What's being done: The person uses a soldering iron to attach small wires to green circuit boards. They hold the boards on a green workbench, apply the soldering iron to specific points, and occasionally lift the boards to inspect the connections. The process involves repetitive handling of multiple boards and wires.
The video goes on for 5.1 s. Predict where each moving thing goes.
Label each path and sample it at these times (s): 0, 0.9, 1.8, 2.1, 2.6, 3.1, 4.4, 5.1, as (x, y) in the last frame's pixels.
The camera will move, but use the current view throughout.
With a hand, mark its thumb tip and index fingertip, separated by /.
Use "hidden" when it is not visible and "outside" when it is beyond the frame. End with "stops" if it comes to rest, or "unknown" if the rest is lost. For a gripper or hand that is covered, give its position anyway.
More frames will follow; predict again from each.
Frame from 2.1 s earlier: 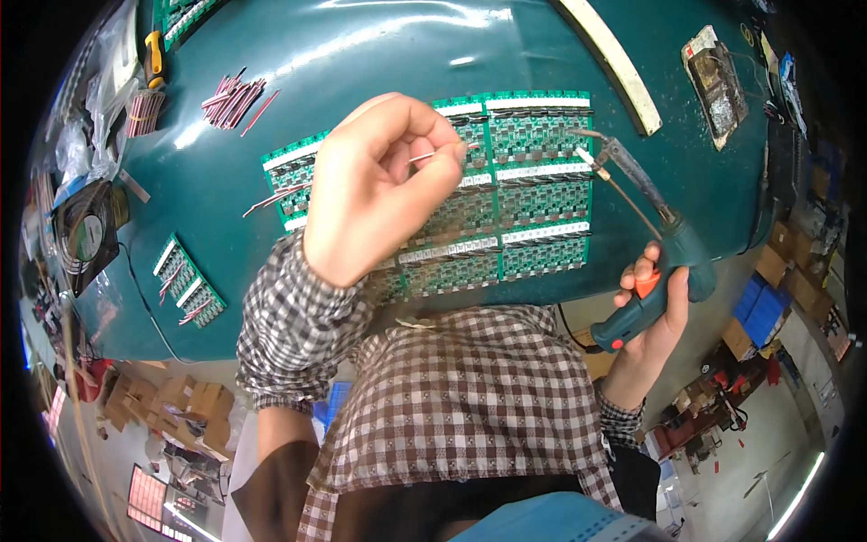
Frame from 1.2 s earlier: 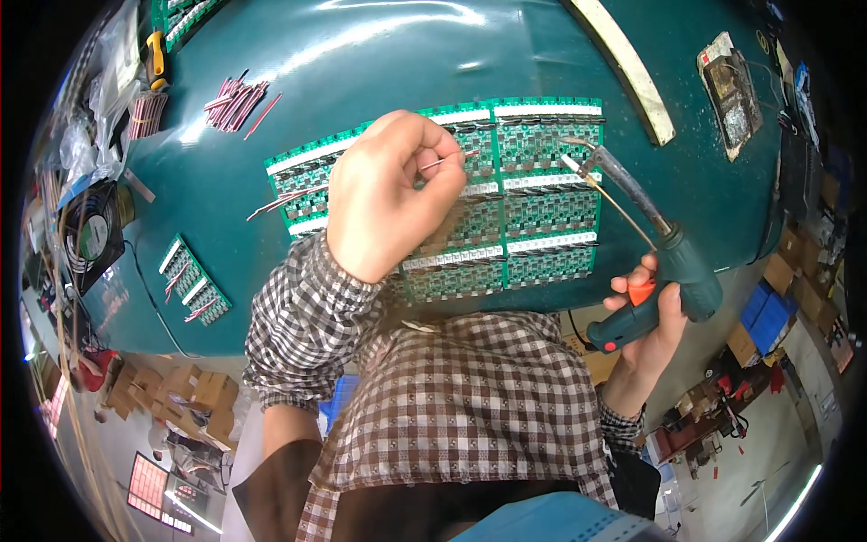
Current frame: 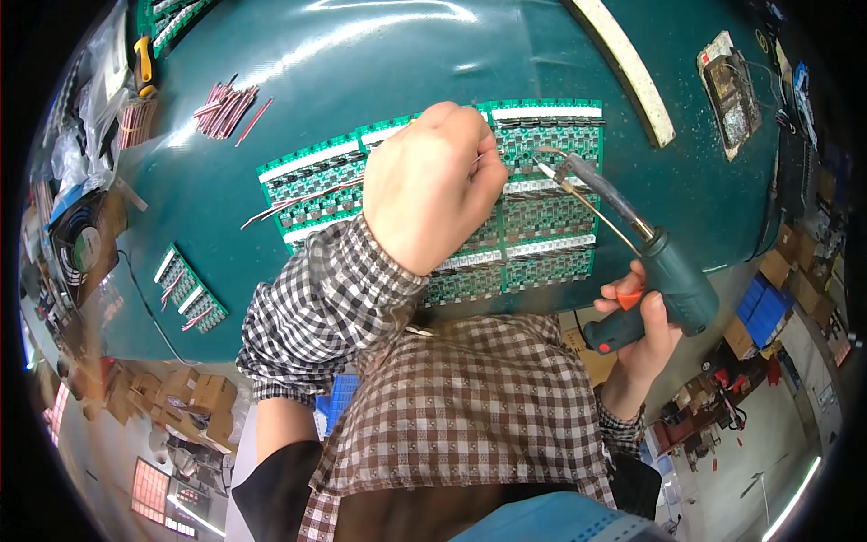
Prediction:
teal soldering gun: (662, 255) (652, 252) (648, 247) (645, 248) (651, 251) (651, 253) (642, 252) (641, 252)
right hand: (652, 293)/(638, 259) (638, 289)/(628, 254) (632, 286)/(626, 252) (630, 286)/(625, 253) (638, 289)/(631, 255) (636, 292)/(630, 256) (625, 293)/(624, 257) (622, 294)/(624, 257)

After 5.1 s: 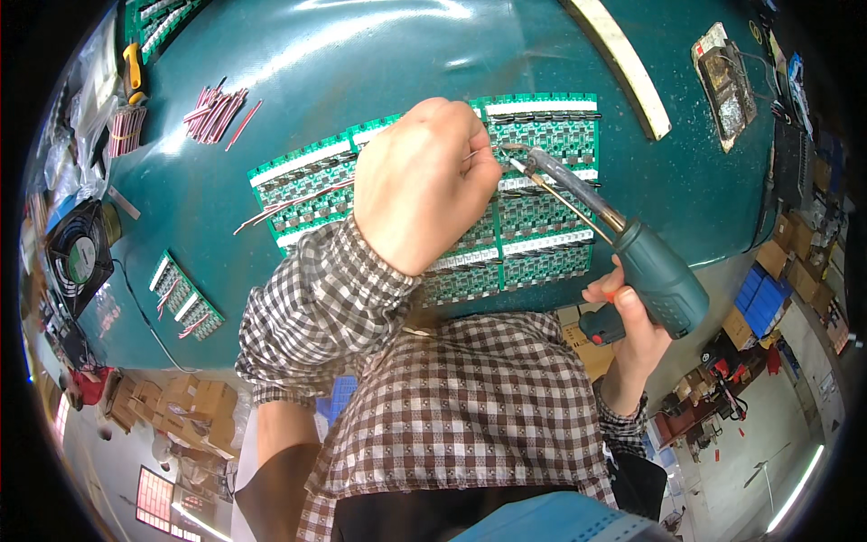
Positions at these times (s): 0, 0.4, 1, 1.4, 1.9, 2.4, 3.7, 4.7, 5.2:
teal soldering gun: (639, 247) (637, 246) (642, 250) (645, 252) (640, 254) (636, 252) (644, 255) (722, 254) hidden
green circuit board panel: (546, 194) (546, 194) (546, 194) (546, 194) (546, 194) (546, 194) (546, 194) (567, 206) (772, 341)
short red and white wire: (477, 152) (478, 152) (477, 152) (477, 153) (481, 153) (481, 153) (480, 152) (495, 155) (565, 371)
left hand: (470, 152)/(470, 149) (471, 153)/(471, 149) (476, 155)/(467, 151) (471, 151)/(469, 148) (477, 152)/(472, 147) (478, 151)/(473, 148) (476, 151)/(472, 149) (554, 135)/(547, 96) (657, 261)/(632, 162)
right hand: (622, 289)/(622, 252) (619, 289)/(621, 252) (620, 292)/(622, 254) (625, 295)/(626, 254) (618, 295)/(623, 258) (617, 292)/(619, 257) (624, 296)/(625, 257) (719, 278)/(700, 253) (724, 260)/(716, 216)

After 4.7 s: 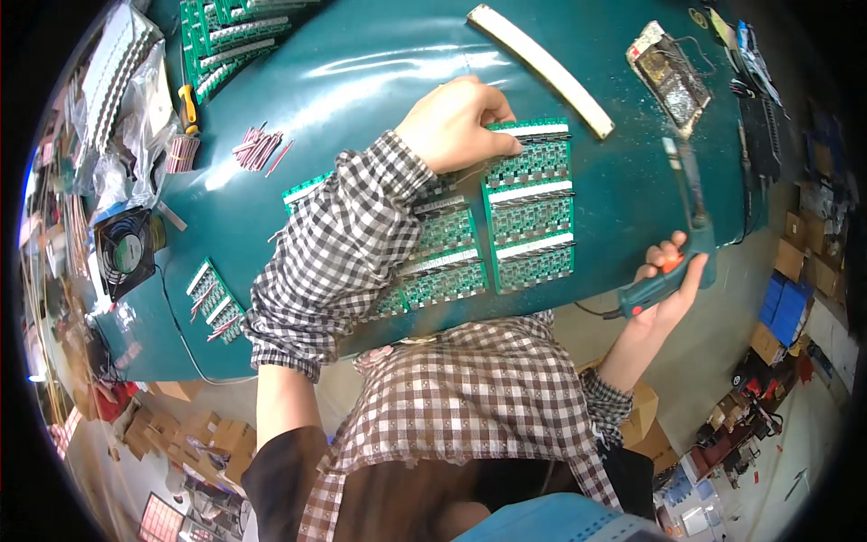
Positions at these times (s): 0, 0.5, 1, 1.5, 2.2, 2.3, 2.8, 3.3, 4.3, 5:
teal soldering gun: (699, 234) hidden hidden hidden hidden hidden hidden hidden (656, 225) (645, 228)
green circuit board panel: (531, 207) (640, 183) (656, 210) (655, 212) (654, 208) (652, 207) (665, 209) (663, 205) (525, 198) (520, 199)
short red and white wire: (469, 175) (490, 260) (511, 320) (516, 316) (511, 304) (512, 303) (516, 319) (515, 313) hidden hidden
left hand: (512, 152)/(504, 123) (485, 153)/(478, 119) (491, 214)/(475, 164) (507, 205)/(500, 165) (494, 184)/(496, 155) (498, 183)/(497, 155) (508, 221)/(495, 169) (508, 205)/(500, 164) (492, 135)/(495, 108) (488, 137)/(493, 115)
right hand: (702, 258)/(678, 239) (707, 243)/(693, 205) (709, 223)/(700, 187) (707, 218)/(695, 185) (705, 214)/(689, 185) (704, 215)/(688, 186) (703, 209)/(686, 184) (701, 210)/(683, 188) (662, 249)/(632, 228) (653, 253)/(623, 234)

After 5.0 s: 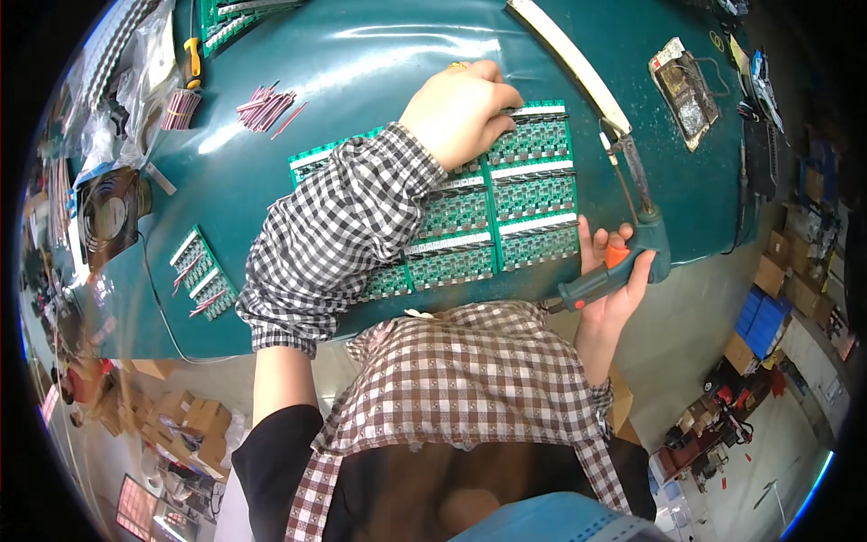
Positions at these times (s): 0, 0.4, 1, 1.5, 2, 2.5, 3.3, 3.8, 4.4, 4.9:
teal soldering gun: (649, 228) (647, 223) (688, 204) (687, 211) (685, 216) (662, 192) (667, 224) (649, 225) (646, 232) (640, 233)
short red and white wire: hidden hidden hidden hidden hidden (560, 203) (471, 157) (486, 150) stops
left hand: (508, 122)/(516, 101) (501, 127)/(513, 105) (303, 118)/(293, 115) (309, 124)/(300, 120) (311, 119)/(301, 117) (541, 217)/(543, 199) (478, 152)/(473, 145) stops
right hand: (654, 253)/(627, 232) (657, 249)/(628, 229) (688, 238)/(664, 211) (687, 243)/(663, 216) (685, 249)/(661, 219) (650, 233)/(633, 191) (660, 258)/(642, 221) (648, 251)/(628, 232) (635, 263)/(626, 239) (630, 263)/(621, 238)

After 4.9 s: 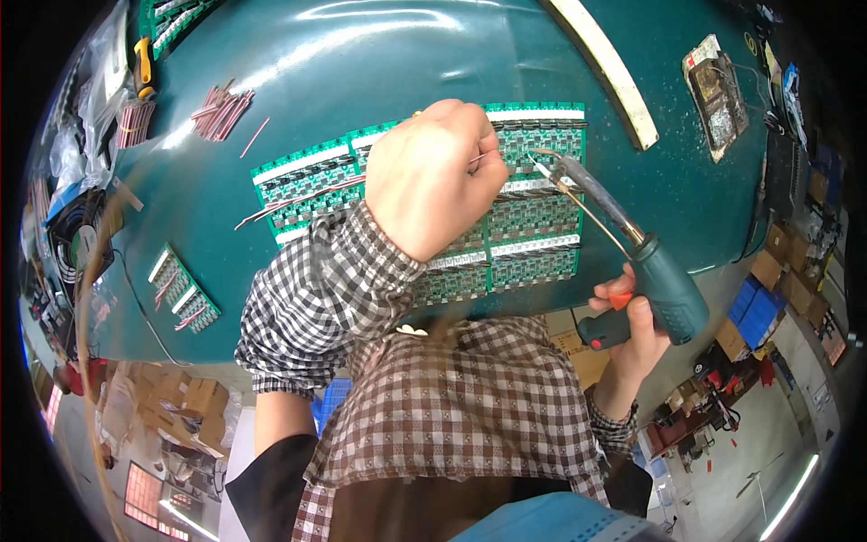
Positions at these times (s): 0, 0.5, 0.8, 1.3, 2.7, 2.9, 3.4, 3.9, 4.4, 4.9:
teal soldering gun: (654, 262) (652, 259) (653, 258) (708, 251) (697, 191) (665, 169) (659, 172) (688, 224) (660, 284) (651, 285)
short red and white wire: (481, 157) (489, 155) hidden hidden (397, 92) (420, 132) (417, 129) (408, 154) (486, 202) (498, 175)
left hand: (480, 154)/(478, 151) (485, 152)/(482, 149) (481, 155)/(474, 149) (489, 153)/(482, 149) (375, 104)/(366, 97) (426, 134)/(417, 124) (420, 127)/(416, 121) (408, 164)/(395, 154) (472, 209)/(494, 176) (483, 193)/(499, 177)
right hand: (640, 297)/(632, 261) (635, 296)/(630, 260) (643, 290)/(635, 259) (707, 276)/(683, 249) (700, 216)/(666, 180) (671, 198)/(635, 164) (664, 199)/(628, 170) (684, 252)/(654, 204) (645, 341)/(619, 270) (635, 340)/(611, 272)

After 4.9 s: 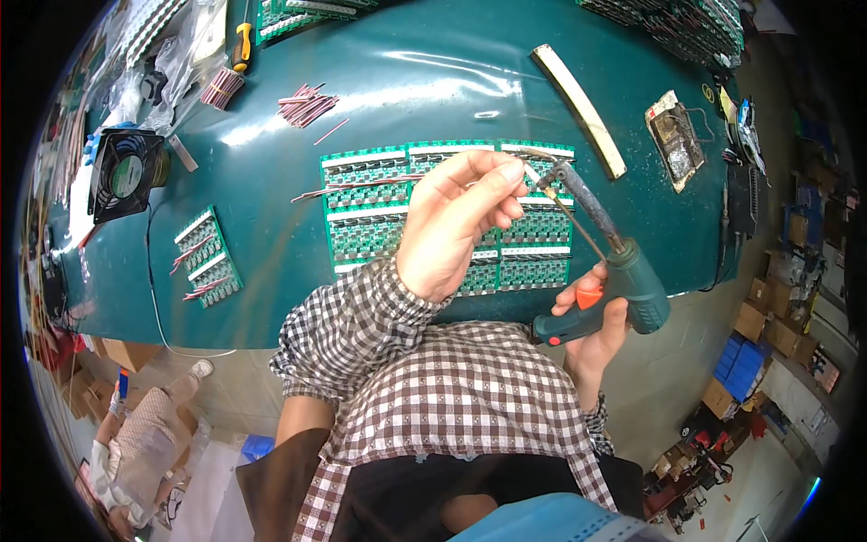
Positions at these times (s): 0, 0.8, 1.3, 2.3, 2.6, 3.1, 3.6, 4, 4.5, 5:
teal soldering gun: (629, 264) (665, 251) (647, 255) (636, 259) (631, 259) (626, 256) (620, 257) (616, 254) stops
short red and white wire: (519, 163) (489, 171) (492, 175) (495, 179) (498, 179) stops
left hand: (510, 171)/(518, 168) (473, 179)/(483, 164) (491, 180)/(490, 176) (499, 177)/(497, 173) stops
right hand: (623, 305)/(597, 264) (665, 287)/(634, 254) (647, 284)/(624, 258) (631, 283)/(615, 265) (624, 282)/(612, 264) (618, 282)/(609, 262) (611, 281)/(605, 262) (608, 280)/(602, 261) (605, 279)/(602, 262) (598, 281)/(601, 263)

